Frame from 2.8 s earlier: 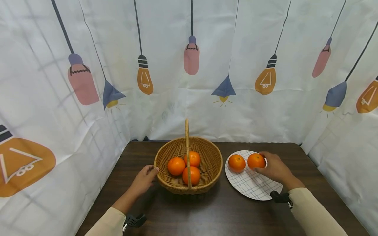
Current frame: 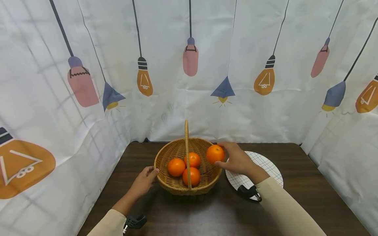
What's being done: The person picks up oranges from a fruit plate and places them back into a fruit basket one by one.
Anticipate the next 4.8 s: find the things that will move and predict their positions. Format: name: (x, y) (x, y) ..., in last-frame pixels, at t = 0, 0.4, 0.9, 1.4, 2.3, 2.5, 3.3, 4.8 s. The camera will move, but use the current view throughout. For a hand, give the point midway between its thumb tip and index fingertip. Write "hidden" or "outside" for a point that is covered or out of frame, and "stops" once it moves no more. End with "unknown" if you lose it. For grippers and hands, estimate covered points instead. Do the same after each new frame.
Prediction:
orange: (215, 155) (213, 157) (211, 160) (205, 171) stops
orange: (236, 164) (236, 164) (236, 164) (236, 164) (236, 164) (236, 164) (236, 164) (237, 155)
right hand: (211, 155) (208, 158) (207, 160) (211, 161) (230, 164) (232, 164) (233, 164) (234, 157)

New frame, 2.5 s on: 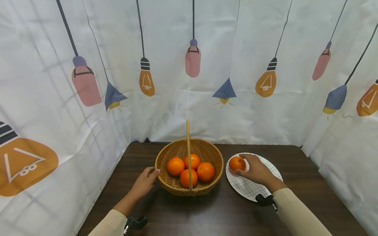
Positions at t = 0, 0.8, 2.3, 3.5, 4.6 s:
orange: (237, 165) (237, 165) (238, 157) (222, 151) (201, 157)
right hand: (233, 165) (234, 166) (235, 158) (217, 152) (197, 158)

